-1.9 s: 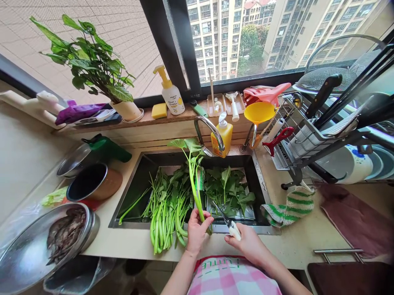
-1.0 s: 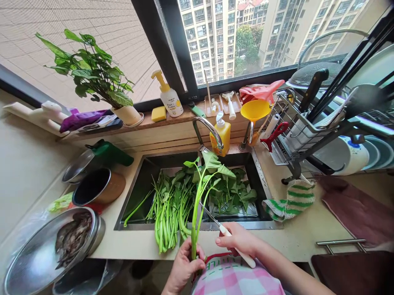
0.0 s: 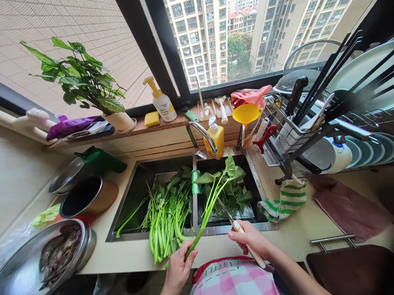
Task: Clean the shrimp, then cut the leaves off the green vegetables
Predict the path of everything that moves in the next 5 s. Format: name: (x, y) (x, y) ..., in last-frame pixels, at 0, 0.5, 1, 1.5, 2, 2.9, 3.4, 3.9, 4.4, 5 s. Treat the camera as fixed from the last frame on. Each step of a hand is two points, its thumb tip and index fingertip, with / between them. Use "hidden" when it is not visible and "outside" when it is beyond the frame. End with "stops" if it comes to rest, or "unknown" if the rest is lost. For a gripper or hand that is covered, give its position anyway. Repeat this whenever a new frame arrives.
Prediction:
white-handled kitchen scissors: (236, 226) (240, 227) (235, 229) (226, 220) (231, 227) (235, 224) (230, 232) (232, 228) (233, 226) (220, 233)
water spinach stalk: (206, 217) (205, 220) (189, 218) (191, 219) (191, 217) (194, 216) (203, 220) (204, 220) (171, 229) (157, 216)
left hand: (196, 252)/(195, 244) (194, 252)/(194, 246) (183, 242)/(187, 246) (185, 244)/(189, 249) (185, 240)/(190, 243) (188, 244)/(191, 246) (195, 249)/(195, 244) (199, 245)/(198, 241) (168, 224)/(172, 220) (156, 215)/(154, 213)
right hand: (228, 235)/(236, 235) (230, 233)/(240, 236) (229, 240)/(233, 243) (218, 223)/(222, 234) (223, 234)/(229, 238) (226, 228)/(232, 235) (223, 243)/(229, 241) (223, 232)/(231, 239) (224, 232)/(233, 240) (210, 238)/(220, 248)

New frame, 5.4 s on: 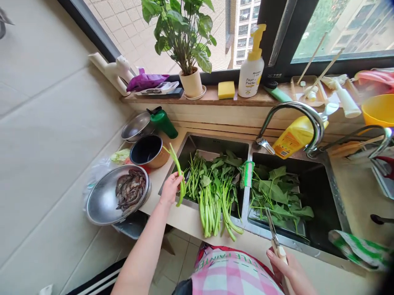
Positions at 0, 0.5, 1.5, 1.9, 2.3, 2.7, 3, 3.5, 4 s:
white-handled kitchen scissors: (279, 249) (287, 269) (318, 256) (313, 253) (319, 255) (315, 253) (312, 257) (306, 256) (292, 249)
water spinach stalk: (180, 174) (192, 168) hidden hidden hidden hidden hidden hidden hidden
water spinach stalk: hidden hidden hidden hidden (225, 200) (211, 185) (240, 185) (264, 190) (237, 193)
left hand: (186, 176)/(185, 174) (197, 174)/(196, 173) (201, 196)/(198, 201) (235, 209)/(227, 204) (224, 203)/(222, 205) (213, 194)/(211, 195) (256, 207)/(248, 203) (280, 218)/(273, 213) (252, 213)/(248, 209)
right hand: (268, 248)/(274, 262) (274, 261)/(274, 275) (307, 260)/(311, 269) (304, 257)/(307, 264) (310, 258)/(311, 265) (305, 255)/(309, 263) (304, 263)/(308, 265) (302, 267)/(299, 260) (290, 262)/(289, 258)

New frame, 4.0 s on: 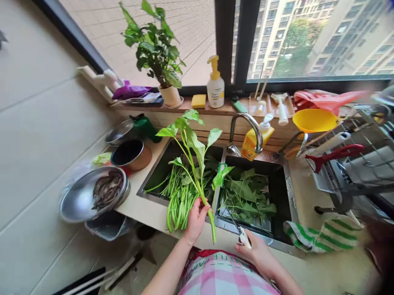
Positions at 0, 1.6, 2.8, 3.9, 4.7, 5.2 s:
white-handled kitchen scissors: (241, 235) (211, 218) (126, 257) (233, 258) (253, 226) (250, 228)
water spinach stalk: (199, 188) (174, 201) outside (199, 207) (237, 195) (223, 207)
left hand: (209, 204)/(208, 202) (183, 216)/(183, 215) outside (202, 231)/(199, 226) (243, 221)/(238, 218) (218, 231)/(215, 231)
right hand: (237, 246)/(239, 244) (202, 226)/(208, 226) (134, 263)/(130, 265) (225, 268)/(230, 268) (249, 236)/(255, 239) (249, 241)/(254, 240)

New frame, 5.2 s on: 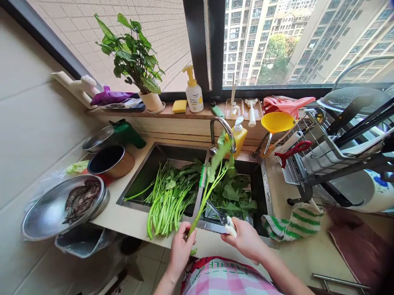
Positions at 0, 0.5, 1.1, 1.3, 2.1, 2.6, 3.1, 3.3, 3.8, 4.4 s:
white-handled kitchen scissors: (227, 224) (233, 233) (236, 230) (233, 225) (239, 228) (238, 229) (239, 228) (238, 228) (242, 230) (230, 238)
water spinach stalk: (202, 206) (203, 214) (204, 211) (204, 216) (203, 210) (205, 210) (205, 210) (205, 212) (205, 219) (150, 195)
left hand: (196, 230)/(194, 231) (189, 236)/(192, 233) (195, 234)/(194, 232) (195, 236)/(194, 235) (189, 238)/(184, 234) (190, 239)/(185, 235) (190, 239)/(186, 235) (190, 240)/(187, 236) (190, 239)/(187, 242) (153, 199)/(150, 200)
right hand: (225, 236)/(230, 234) (230, 245)/(236, 243) (231, 241)/(235, 244) (227, 234)/(227, 240) (230, 233)/(237, 238) (230, 233)/(237, 238) (231, 234)/(238, 238) (231, 234)/(237, 238) (237, 239)/(239, 244) (222, 241)/(229, 251)

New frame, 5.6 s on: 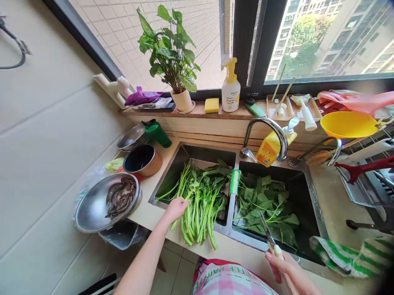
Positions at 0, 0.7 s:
white-handled kitchen scissors: (275, 248) (266, 244)
left hand: (189, 200)/(184, 207) (199, 218)/(197, 218)
right hand: (264, 249)/(271, 261) (258, 248)/(265, 255)

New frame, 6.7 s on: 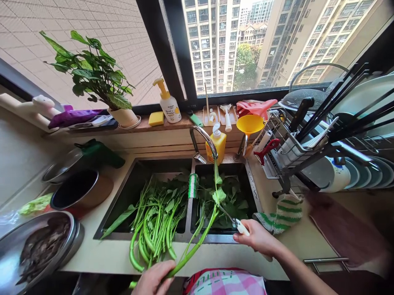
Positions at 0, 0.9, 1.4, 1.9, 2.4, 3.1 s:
white-handled kitchen scissors: (238, 225) (237, 242) (245, 238) (244, 236) (233, 248) (206, 272)
water spinach stalk: (198, 243) (197, 244) (201, 247) (198, 241) (206, 237) (168, 231)
left hand: (172, 277)/(179, 265) (176, 261)/(185, 253) (179, 268)/(185, 261) (183, 267)/(187, 256) (195, 256)/(198, 249) (166, 269)/(168, 263)
right hand: (234, 240)/(244, 238) (235, 260)/(244, 257) (242, 246)/(243, 255) (239, 245)/(242, 255) (232, 261)/(234, 272) outside/(213, 284)

